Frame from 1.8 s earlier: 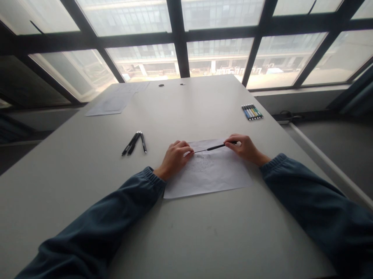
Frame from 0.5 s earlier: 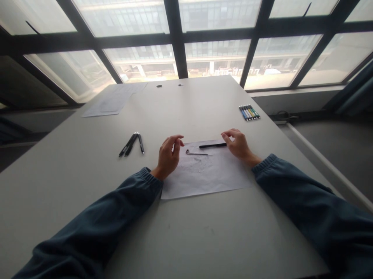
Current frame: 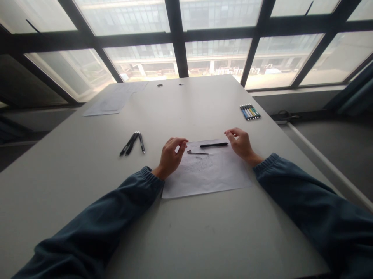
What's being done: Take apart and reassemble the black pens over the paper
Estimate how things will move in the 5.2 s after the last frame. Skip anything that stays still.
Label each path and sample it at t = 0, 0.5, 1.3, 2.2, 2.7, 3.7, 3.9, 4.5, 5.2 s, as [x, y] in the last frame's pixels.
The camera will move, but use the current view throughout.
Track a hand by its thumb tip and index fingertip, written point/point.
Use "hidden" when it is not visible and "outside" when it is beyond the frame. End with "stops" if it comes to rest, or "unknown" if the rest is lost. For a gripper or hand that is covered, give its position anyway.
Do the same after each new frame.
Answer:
thin pen refill: [199, 153] [199, 153] [202, 153] [209, 139] [202, 143] [203, 150] [203, 150] [207, 142] [203, 146]
left hand: [186, 143]/[188, 143] [196, 154]/[196, 153] [198, 158]/[198, 158] [190, 147]/[189, 147] [190, 147]/[190, 147] [194, 151]/[195, 152] [194, 150]/[195, 148] [189, 151]/[190, 150] [191, 149]/[191, 148]
right hand: [227, 132]/[224, 135] [226, 133]/[224, 136] [211, 153]/[210, 156] [222, 140]/[220, 143] [221, 142]/[220, 146] [215, 150]/[213, 153] [215, 149]/[213, 152] [219, 143]/[217, 147] [217, 146]/[215, 149]

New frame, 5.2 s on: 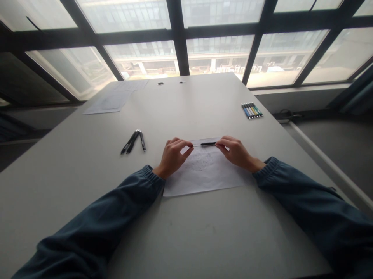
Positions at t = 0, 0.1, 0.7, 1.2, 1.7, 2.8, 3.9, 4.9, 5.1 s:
black pen (barrel): [213, 143] [213, 143] [213, 143] [213, 143] [213, 143] [223, 135] [212, 145] stops
thin pen refill: [204, 146] [204, 146] [205, 146] [204, 148] [202, 148] [195, 138] [197, 147] hidden hidden
small pen tip cone: [192, 146] [193, 146] [194, 147] [195, 149] [193, 148] [186, 142] [192, 147] [195, 148] hidden
left hand: [192, 148]/[192, 147] [193, 149]/[193, 148] [195, 149]/[194, 148] [195, 151]/[196, 150] [192, 149]/[194, 150] [185, 143]/[187, 144] [192, 148]/[193, 149] [196, 150]/[195, 148] [197, 151]/[196, 148]
right hand: [218, 145]/[216, 149] [217, 146]/[215, 149] [217, 146]/[216, 149] [216, 148]/[214, 151] [220, 141]/[215, 141] [225, 136]/[224, 137] [217, 145]/[213, 146] [215, 148]/[212, 148] [214, 148]/[212, 148]

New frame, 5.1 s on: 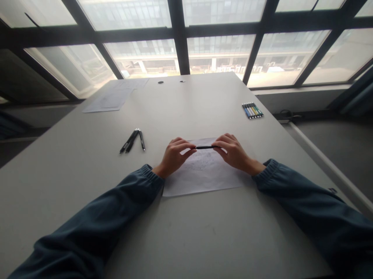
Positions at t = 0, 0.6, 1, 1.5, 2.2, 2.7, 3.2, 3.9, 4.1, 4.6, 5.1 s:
left hand: [197, 151]/[196, 148] [197, 152]/[196, 149] [198, 153]/[198, 149] [199, 154]/[199, 151] [191, 146]/[189, 155] [197, 150]/[193, 154] [199, 154]/[197, 145] [195, 149]/[191, 157] [196, 150]/[192, 155] [198, 153]/[197, 145] [195, 149]/[191, 157]

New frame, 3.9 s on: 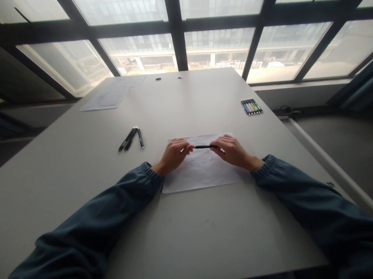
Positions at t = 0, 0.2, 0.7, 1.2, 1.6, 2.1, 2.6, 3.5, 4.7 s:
black pen (barrel): [209, 146] [209, 147] [209, 146] [209, 146] [209, 146] [210, 146] [209, 147] [228, 140] [223, 130]
left hand: [194, 146]/[190, 154] [195, 147]/[191, 152] [197, 150]/[196, 143] [195, 146]/[190, 154] [196, 149]/[194, 148] [196, 148]/[194, 149] [197, 149]/[195, 148] [185, 140]/[191, 145] [178, 141]/[186, 134]
right hand: [211, 149]/[211, 148] [211, 149]/[211, 148] [212, 148]/[211, 148] [211, 149]/[211, 149] [212, 149]/[210, 148] [211, 149]/[211, 147] [212, 150]/[212, 149] [238, 117]/[231, 130] [238, 119]/[225, 128]

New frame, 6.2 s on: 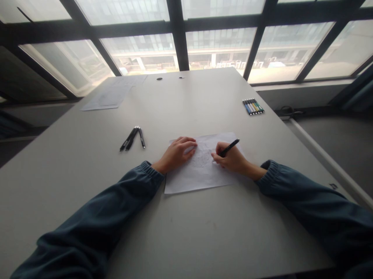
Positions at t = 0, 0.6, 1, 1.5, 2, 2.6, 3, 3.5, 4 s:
black pen (barrel): [227, 150] [235, 142] [221, 148] [215, 148] [207, 141] [202, 138] [200, 139] [213, 125] [243, 115]
left hand: [195, 150]/[199, 147] [194, 148]/[198, 141] [199, 154]/[200, 144] [198, 153]/[199, 151] [192, 145]/[192, 143] [186, 138]/[186, 140] [184, 136]/[184, 140] [185, 137]/[185, 129] [182, 138]/[184, 134]
right hand: [212, 154]/[220, 156] [217, 141]/[225, 145] [215, 147]/[216, 148] [212, 151]/[211, 149] [225, 135]/[216, 139] [220, 138]/[218, 137] [219, 142]/[216, 143] [230, 129]/[227, 130] [254, 121]/[254, 124]

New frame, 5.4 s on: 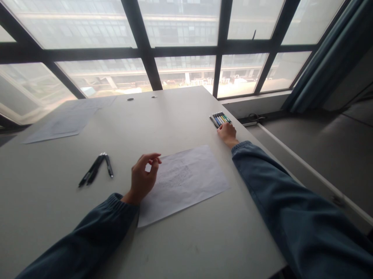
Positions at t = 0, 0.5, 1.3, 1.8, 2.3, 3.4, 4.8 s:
black pen: [109, 165] [109, 165] [109, 165] [109, 165] [109, 165] [109, 165] [142, 153]
left hand: [157, 160]/[160, 156] [157, 160]/[160, 157] [158, 161]/[161, 157] [159, 162]/[163, 162] [159, 163]/[163, 163] [165, 167]/[170, 165] [144, 149]/[142, 143]
right hand: [220, 129]/[220, 130] [219, 128]/[219, 128] [219, 127]/[220, 128] [219, 127]/[220, 128] [219, 127]/[220, 128] [194, 153]/[194, 157] [194, 153]/[195, 158]

